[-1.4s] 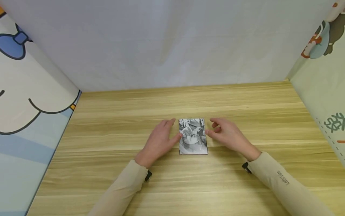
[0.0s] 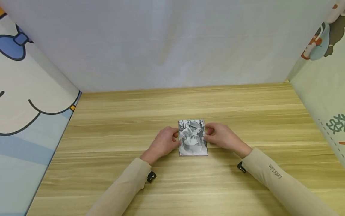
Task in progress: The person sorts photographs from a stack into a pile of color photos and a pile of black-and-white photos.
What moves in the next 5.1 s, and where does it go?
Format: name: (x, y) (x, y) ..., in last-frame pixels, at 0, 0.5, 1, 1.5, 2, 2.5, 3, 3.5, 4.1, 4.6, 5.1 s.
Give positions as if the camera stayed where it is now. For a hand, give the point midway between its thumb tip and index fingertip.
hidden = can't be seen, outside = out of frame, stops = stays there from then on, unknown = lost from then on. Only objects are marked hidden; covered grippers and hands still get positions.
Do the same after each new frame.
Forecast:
black-and-white photo of a couple in hats: (193, 137) (193, 137) (192, 136) (194, 133) (197, 132) (206, 131) (215, 130) (221, 131) (228, 132) (231, 133) (234, 134)
left hand: (177, 134) (177, 136) (177, 134) (177, 132) (180, 130) (187, 129) (196, 128) (202, 128) (208, 129) (212, 131) (215, 131)
right hand: (201, 131) (200, 130) (201, 128) (202, 126) (206, 124) (214, 123) (222, 122) (228, 123) (234, 124) (238, 126) (239, 127)

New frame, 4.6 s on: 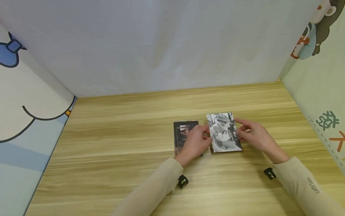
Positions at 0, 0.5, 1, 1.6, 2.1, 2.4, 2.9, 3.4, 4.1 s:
left hand: (205, 130) (208, 130) (210, 131) (208, 137) (209, 137) (212, 134) (206, 127) (187, 128) (174, 131)
right hand: (230, 125) (231, 125) (231, 127) (231, 127) (231, 128) (232, 126) (229, 124) (217, 127) (203, 129)

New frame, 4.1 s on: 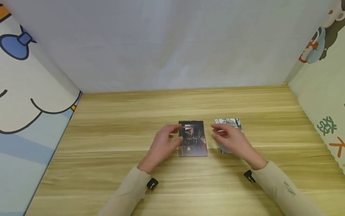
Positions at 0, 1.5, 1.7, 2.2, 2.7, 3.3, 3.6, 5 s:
dark color photo of an interior scene: (192, 139) (193, 138) (193, 138) (192, 138) (192, 137) (192, 132) (190, 131) (173, 132)
left hand: (179, 130) (176, 135) (176, 135) (177, 135) (177, 133) (176, 131) (174, 128) (157, 128)
right hand: (208, 129) (201, 132) (201, 131) (200, 132) (200, 130) (200, 126) (200, 125) (184, 126)

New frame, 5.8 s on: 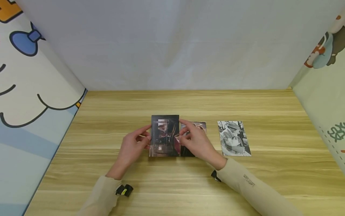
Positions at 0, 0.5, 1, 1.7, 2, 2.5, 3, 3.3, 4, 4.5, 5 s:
dark color photo of an interior scene: (164, 136) (161, 135) (159, 136) (158, 137) stops
left hand: (150, 130) (146, 130) (145, 130) (145, 131) (145, 132) (144, 132) (145, 132) (146, 133) (147, 131) (158, 128) (173, 131)
right hand: (177, 127) (172, 127) (170, 127) (169, 128) (168, 129) (168, 130) (168, 131) (167, 133) (170, 128) (188, 125) (199, 126)

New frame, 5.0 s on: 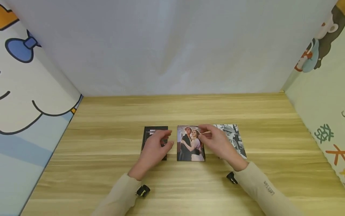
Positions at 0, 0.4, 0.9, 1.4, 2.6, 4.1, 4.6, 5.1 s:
color photo of an embracing couple: (191, 143) (191, 143) (191, 143) (190, 143) (191, 139) (189, 136) (184, 136) (179, 136)
left hand: (170, 134) (178, 137) (177, 138) (176, 142) (176, 136) (174, 132) (169, 132) (164, 132)
right hand: (195, 129) (198, 131) (198, 137) (201, 140) (198, 132) (197, 130) (194, 130) (190, 130)

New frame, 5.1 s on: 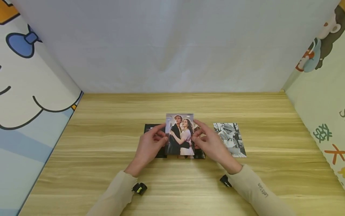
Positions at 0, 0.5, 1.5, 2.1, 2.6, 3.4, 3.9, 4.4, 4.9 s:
color photo of an embracing couple: (180, 134) (174, 134) (163, 135) (158, 135) (155, 135) stops
left hand: (165, 130) (159, 131) (151, 131) (145, 131) (142, 131) stops
right hand: (190, 128) (185, 128) (175, 128) (170, 128) (166, 128) (164, 128) stops

